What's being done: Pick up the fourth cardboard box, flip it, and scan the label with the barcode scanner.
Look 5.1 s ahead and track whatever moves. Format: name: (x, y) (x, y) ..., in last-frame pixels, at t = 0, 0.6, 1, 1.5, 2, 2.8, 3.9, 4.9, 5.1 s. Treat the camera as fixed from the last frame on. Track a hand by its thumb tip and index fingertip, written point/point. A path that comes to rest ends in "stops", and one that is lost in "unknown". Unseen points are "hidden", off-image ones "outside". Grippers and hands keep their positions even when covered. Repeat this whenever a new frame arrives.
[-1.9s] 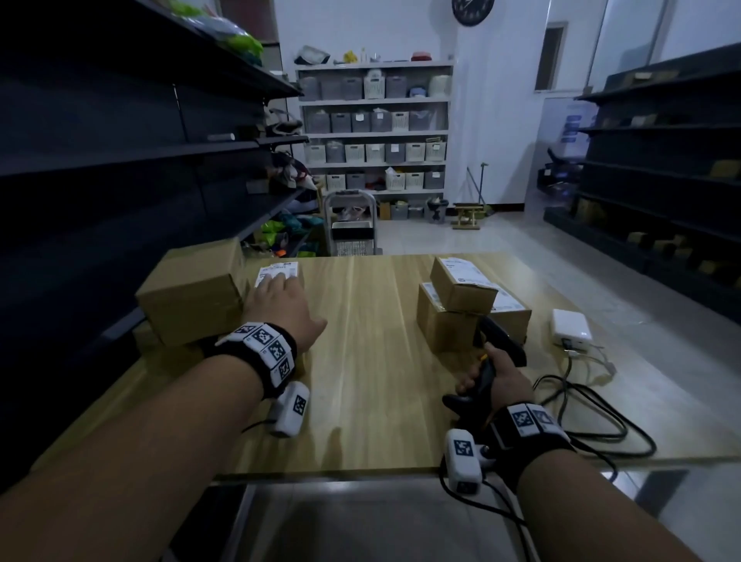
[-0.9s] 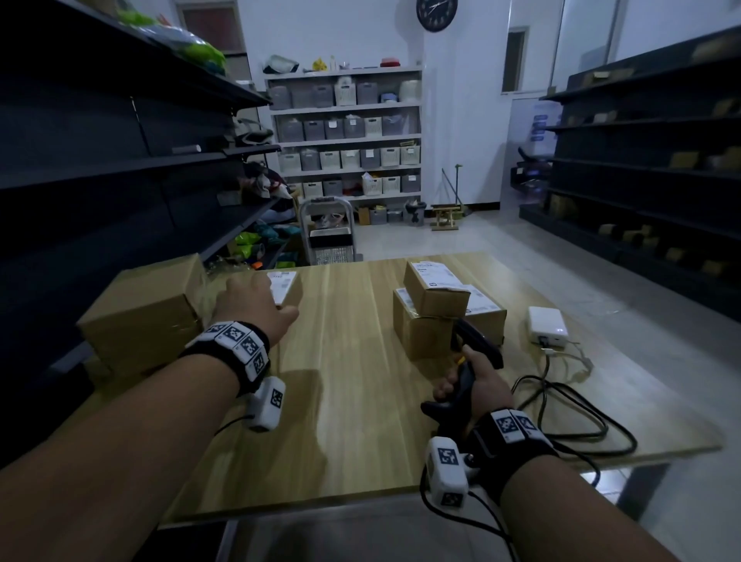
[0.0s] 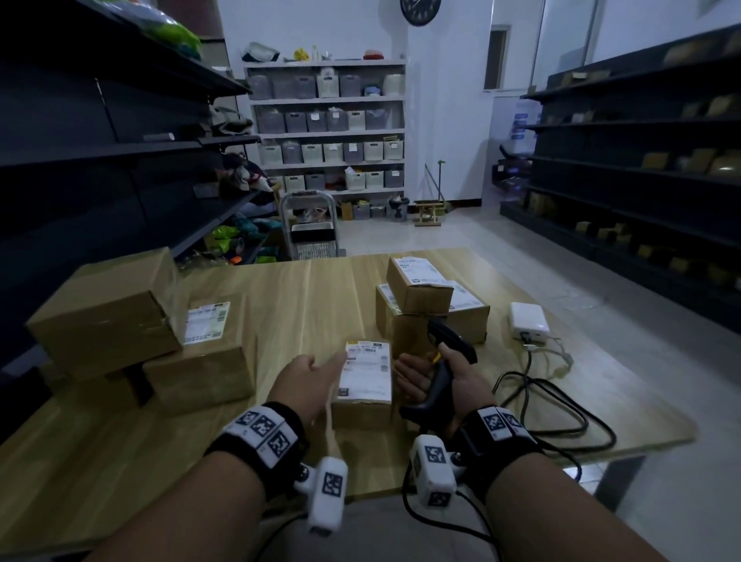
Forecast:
small flat cardboard box with white label: (364, 382) (364, 370) (341, 346) (343, 353) (345, 351) (345, 350) (346, 350) (367, 335) (361, 335)
black corded barcode scanner: (441, 375) (441, 374) (441, 375) (407, 353) (408, 356) (415, 353) (456, 369) stops
left hand: (345, 349)/(319, 359) (354, 378)/(337, 360) (333, 372)/(318, 359) (342, 376)/(327, 357) (340, 380)/(328, 361) (340, 378)/(328, 360) (335, 372)/(328, 367) (356, 324)/(347, 346) (349, 329)/(343, 345)
right hand: (433, 344)/(411, 360) (432, 342)/(407, 361) (437, 344)/(428, 366) (387, 358)/(387, 351) (385, 359)/(384, 358) (388, 360)/(387, 351) (447, 343)/(443, 364) (448, 340)/(443, 367) (449, 343)/(446, 371)

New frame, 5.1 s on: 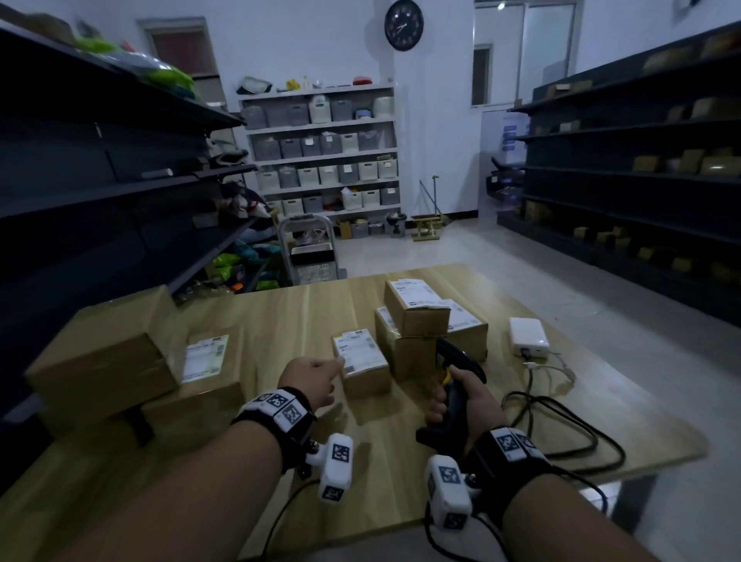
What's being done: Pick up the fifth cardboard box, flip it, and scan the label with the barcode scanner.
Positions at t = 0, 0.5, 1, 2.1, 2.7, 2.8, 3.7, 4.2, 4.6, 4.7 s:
large cardboard box with white label: (109, 353) (109, 353) (117, 338) (239, 350) (302, 384) (307, 385) (313, 377) stops
black corded barcode scanner: (455, 395) (380, 384) (291, 390) (327, 368) (365, 374) (372, 374) (374, 368) (367, 370) stops
left hand: (345, 357)/(340, 374) (214, 320)/(208, 319) (172, 342)/(98, 334) (148, 360)/(201, 363) (257, 397)/(247, 387) (264, 404)/(252, 388) (277, 411)/(265, 396) (273, 406)/(260, 395) stops
right hand: (446, 366)/(444, 396) (363, 359)/(364, 384) (269, 380)/(276, 388) (303, 344)/(308, 341) (339, 367)/(346, 358) (346, 366)/(353, 357) (347, 372)/(350, 376) (337, 379)/(342, 380) (337, 383)/(342, 389) (337, 388)/(345, 391)

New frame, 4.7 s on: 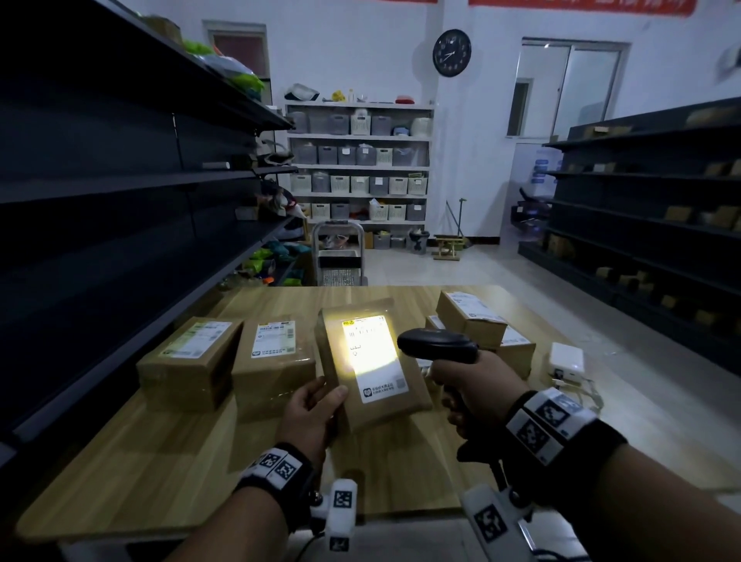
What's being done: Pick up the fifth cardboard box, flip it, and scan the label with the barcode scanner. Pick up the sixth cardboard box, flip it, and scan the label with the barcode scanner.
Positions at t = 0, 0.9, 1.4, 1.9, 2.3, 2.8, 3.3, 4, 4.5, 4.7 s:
large cardboard box with white label: (373, 365) (372, 365) (371, 365) (392, 331) (415, 324) (407, 326) stops
medium taped cardboard box with white label: (274, 365) (274, 365) (274, 365) (274, 365) (274, 365) (274, 365) (274, 365) (287, 360) (312, 396) (311, 398)
black corded barcode scanner: (454, 369) (474, 384) (497, 407) (501, 404) (497, 406) (496, 407) (496, 407) (491, 410) (471, 407) (429, 392)
left hand: (342, 390)/(326, 378) (348, 390)/(327, 377) (339, 396)/(332, 384) (355, 323)/(360, 335) (392, 303)/(386, 332) (372, 308)/(376, 341) (360, 320)/(358, 343) (289, 359)/(282, 362) (288, 367)/(269, 363) (295, 391)/(272, 402)
right hand: (428, 375)/(428, 381) (453, 357)/(448, 373) (493, 373)/(476, 390) (494, 372)/(480, 390) (492, 373)/(478, 391) (491, 374)/(476, 391) (492, 374)/(477, 391) (487, 377)/(477, 397) (456, 378)/(452, 400) (403, 365)/(403, 380)

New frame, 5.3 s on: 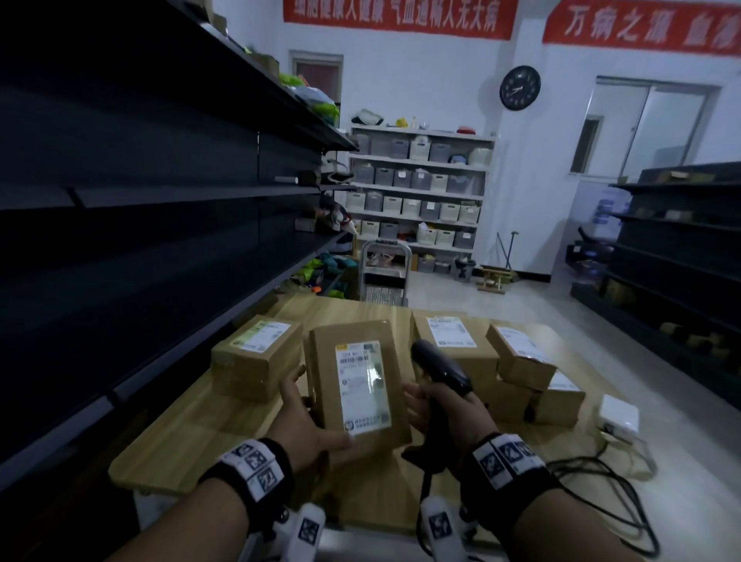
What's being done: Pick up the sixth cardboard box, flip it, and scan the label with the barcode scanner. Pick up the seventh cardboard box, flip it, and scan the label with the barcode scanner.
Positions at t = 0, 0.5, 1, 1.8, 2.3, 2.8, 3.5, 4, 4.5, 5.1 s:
medium taped cardboard box with white label: (358, 389) (352, 384) (350, 384) (342, 376) (339, 376) (340, 377) (344, 373) (366, 372) (395, 372) (391, 370)
black corded barcode scanner: (438, 400) (425, 393) (419, 401) (426, 405) (428, 404) (429, 406) (469, 444) (479, 446) stops
left hand: (350, 442)/(300, 370) (353, 437)/(311, 379) (349, 434)/(313, 382) (342, 423)/(309, 379) (342, 421)/(314, 377) (343, 421)/(315, 379) (345, 417)/(323, 388) (352, 378)/(341, 391) (378, 360)/(361, 380) (327, 338)/(317, 345)
right hand: (414, 387)/(412, 385) (402, 394)/(404, 399) (397, 405)/(396, 404) (400, 407)/(401, 410) (399, 406)/(404, 412) (402, 410)/(405, 414) (457, 401)/(454, 425) (472, 408)/(448, 416) (474, 409)/(449, 420) (476, 408)/(458, 421)

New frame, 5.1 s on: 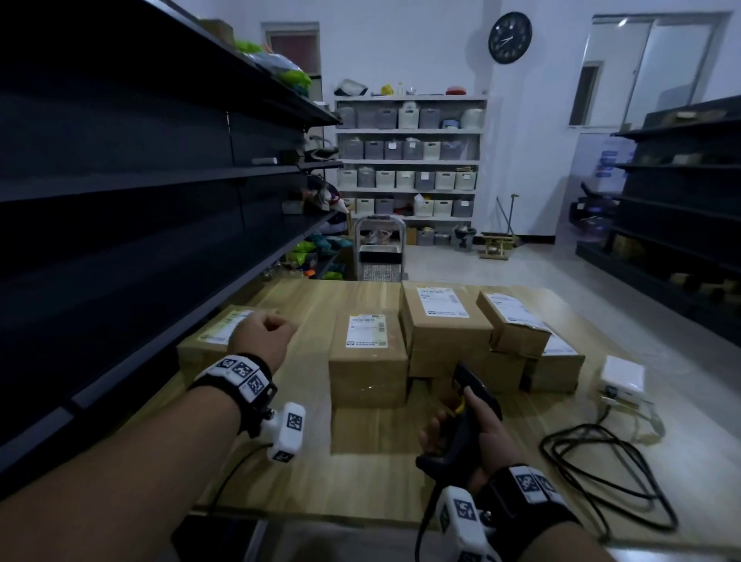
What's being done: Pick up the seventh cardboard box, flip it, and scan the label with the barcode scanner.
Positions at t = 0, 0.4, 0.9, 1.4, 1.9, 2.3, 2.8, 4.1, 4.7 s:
taped cardboard box with yellow-green and white label: (217, 346) (238, 343) (276, 374) (273, 373) (264, 368) (266, 366) (272, 371) (272, 372) (281, 362)
black corded barcode scanner: (465, 426) (464, 426) (465, 425) (464, 425) (394, 407) (341, 390) (347, 403) (414, 423) (447, 432)
left hand: (297, 324)/(288, 332) (269, 354)/(235, 343) (280, 362)/(259, 344) (278, 368)/(241, 368) (271, 395)/(211, 376) (286, 395)/(247, 384) (295, 403)/(249, 379) (293, 405)/(249, 385) (285, 359)/(268, 378)
right hand: (461, 386)/(443, 400) (459, 386)/(443, 401) (460, 388)/(446, 405) (457, 389)/(442, 404) (363, 390)/(362, 403) (309, 395)/(323, 412) (311, 413)/(315, 421) (384, 402)/(396, 419) (438, 394)/(440, 434)

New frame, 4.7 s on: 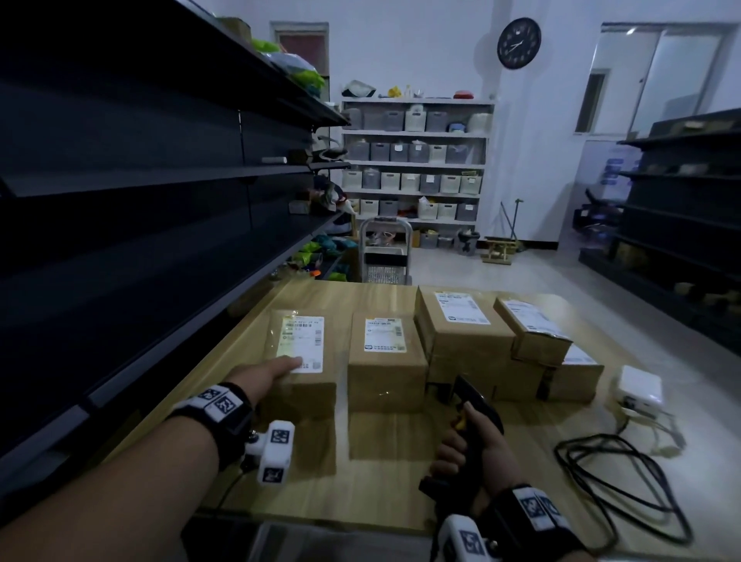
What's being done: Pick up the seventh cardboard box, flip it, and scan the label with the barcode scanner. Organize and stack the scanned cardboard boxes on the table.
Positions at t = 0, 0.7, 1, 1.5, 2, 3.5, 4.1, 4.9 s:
black corded barcode scanner: (471, 440) (472, 442) (513, 452) (686, 428) outside (697, 467) stops
left hand: (304, 362)/(285, 380) (303, 390)/(290, 393) (443, 494)/(431, 490) (566, 489)/(566, 507) (602, 447)/(602, 465) (537, 382)/(533, 390) (340, 339)/(333, 330) (288, 349)/(270, 349)
right hand: (462, 402)/(465, 442) (469, 405)/(465, 445) (514, 409)/(506, 449) (703, 386)/(660, 403) outside (717, 368)/(696, 392) (449, 356)/(449, 363) (417, 316)/(402, 330)

